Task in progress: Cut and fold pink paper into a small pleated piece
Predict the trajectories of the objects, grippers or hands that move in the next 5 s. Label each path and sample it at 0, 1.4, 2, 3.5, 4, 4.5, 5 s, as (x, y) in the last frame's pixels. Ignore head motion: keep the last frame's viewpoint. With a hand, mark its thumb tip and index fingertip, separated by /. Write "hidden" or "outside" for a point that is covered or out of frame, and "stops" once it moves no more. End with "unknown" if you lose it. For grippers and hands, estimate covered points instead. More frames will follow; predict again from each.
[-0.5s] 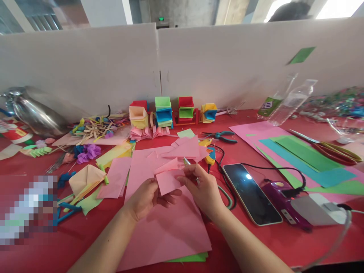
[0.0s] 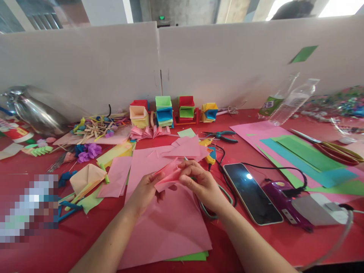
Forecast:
small folded pink paper: (169, 175) (171, 174) (173, 172) (170, 169) (170, 169) (171, 167) (168, 169)
left hand: (166, 172)/(173, 180) (167, 183)/(166, 194) (171, 187)/(170, 190) (170, 176)/(171, 181) (171, 183)/(167, 185) (173, 183)/(169, 185) (172, 178)/(175, 179)
right hand: (183, 175)/(180, 183) (174, 200)/(170, 192) (174, 193)/(171, 191) (174, 187)/(174, 186) (176, 186)/(180, 187) (175, 185)/(179, 183) (177, 179)/(177, 160)

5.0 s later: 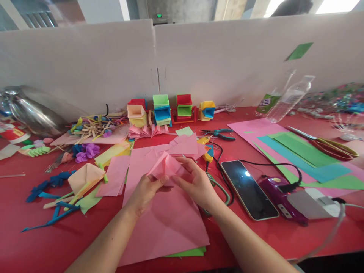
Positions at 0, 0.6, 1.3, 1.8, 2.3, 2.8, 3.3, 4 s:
small folded pink paper: (166, 167) (169, 168) (175, 169) (171, 174) (172, 176) (173, 177) (172, 181) (168, 175)
left hand: (169, 176)/(172, 177) (166, 173)/(166, 170) (167, 174)/(169, 162) (168, 173)/(175, 166) (167, 173)/(175, 169) (166, 178)/(171, 179) (166, 176)/(171, 171) (164, 172)/(165, 165)
right hand: (174, 176)/(175, 158) (183, 168)/(177, 160) (183, 168)/(186, 173) (176, 175)/(182, 178) (176, 174)/(179, 177) (178, 174)/(179, 177) (180, 177)/(176, 179) (180, 174)/(175, 163)

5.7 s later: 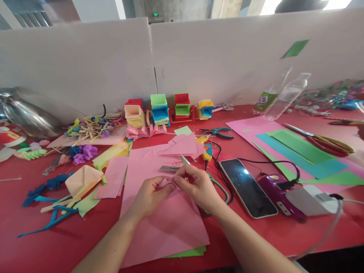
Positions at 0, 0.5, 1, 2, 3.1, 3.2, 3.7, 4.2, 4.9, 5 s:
small folded pink paper: (168, 182) (164, 176) (164, 176) (161, 168) (162, 176) (162, 176) (163, 169) (164, 172) (157, 163) (161, 167)
left hand: (175, 185)/(176, 186) (164, 173)/(166, 170) (172, 181)/(174, 174) (163, 172)/(164, 166) (172, 178)/(172, 184) (173, 179)/(174, 183) (164, 170)/(167, 166) (167, 175)/(170, 174) (160, 171)/(161, 168) (163, 173)/(163, 163)
right hand: (176, 177)/(176, 182) (174, 176)/(174, 172) (176, 174)/(174, 176) (166, 171)/(164, 162) (165, 172)/(163, 172) (166, 171)/(164, 174) (168, 167)/(165, 163) (170, 172)/(170, 171) (170, 172)/(171, 165) (162, 178)/(164, 167)

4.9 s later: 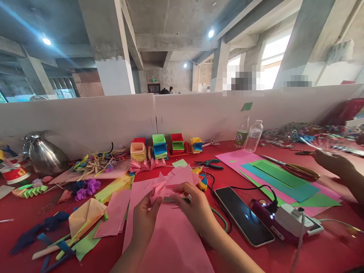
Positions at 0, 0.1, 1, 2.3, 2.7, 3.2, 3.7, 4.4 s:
small folded pink paper: (159, 190) (163, 193) (168, 198) (181, 225) (184, 223) (183, 219) stops
left hand: (162, 197)/(162, 196) (164, 200)/(164, 191) (163, 199)/(164, 198) (170, 208)/(167, 216) (172, 211)/(167, 217) (171, 210)/(167, 214) (172, 213)/(170, 213) (172, 209)/(171, 216)
right hand: (171, 195)/(172, 190) (164, 201)/(166, 192) (177, 199)/(174, 187) (179, 206)/(176, 204) (179, 198)/(180, 205) (180, 196)/(177, 197) (180, 197)/(180, 200) (179, 196)/(178, 198)

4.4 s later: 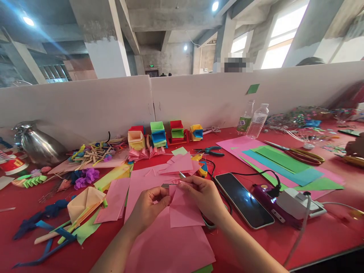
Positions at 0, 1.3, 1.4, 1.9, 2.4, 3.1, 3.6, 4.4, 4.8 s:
small folded pink paper: (184, 206) (181, 204) (180, 204) (179, 205) (176, 204) (171, 205) (171, 206) (175, 205) (179, 206)
left hand: (171, 196)/(170, 202) (174, 197)/(162, 201) (174, 197)/(164, 199) (173, 195)/(166, 197) (174, 195)/(177, 188) (173, 195)/(175, 190) (173, 194)/(176, 190) (169, 190)/(167, 195) (172, 193)/(168, 200)
right hand: (179, 182)/(177, 185) (176, 189)/(176, 183) (177, 189)/(177, 184) (173, 193)/(174, 184) (175, 189)/(175, 185) (174, 189)/(176, 190) (174, 190)/(177, 192) (179, 184)/(178, 185) (180, 182)/(180, 186)

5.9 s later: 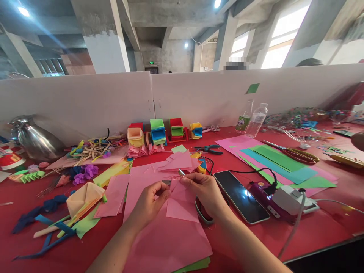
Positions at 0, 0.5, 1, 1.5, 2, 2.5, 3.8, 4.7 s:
small folded pink paper: (181, 201) (182, 203) (183, 201) (181, 203) (182, 203) (183, 204) (177, 198) (171, 200)
left hand: (171, 190)/(169, 197) (174, 194)/(171, 195) (170, 189)/(174, 200) (174, 192)/(168, 203) (172, 191)/(170, 199) (172, 191)/(169, 198) (172, 192)/(164, 203) (170, 190)/(168, 196)
right hand: (181, 178)/(180, 180) (179, 181)/(179, 184) (180, 180)/(180, 181) (179, 180)/(179, 184) (180, 180)/(180, 182) (179, 180)/(180, 184) (178, 186)/(178, 180) (180, 184)/(182, 186)

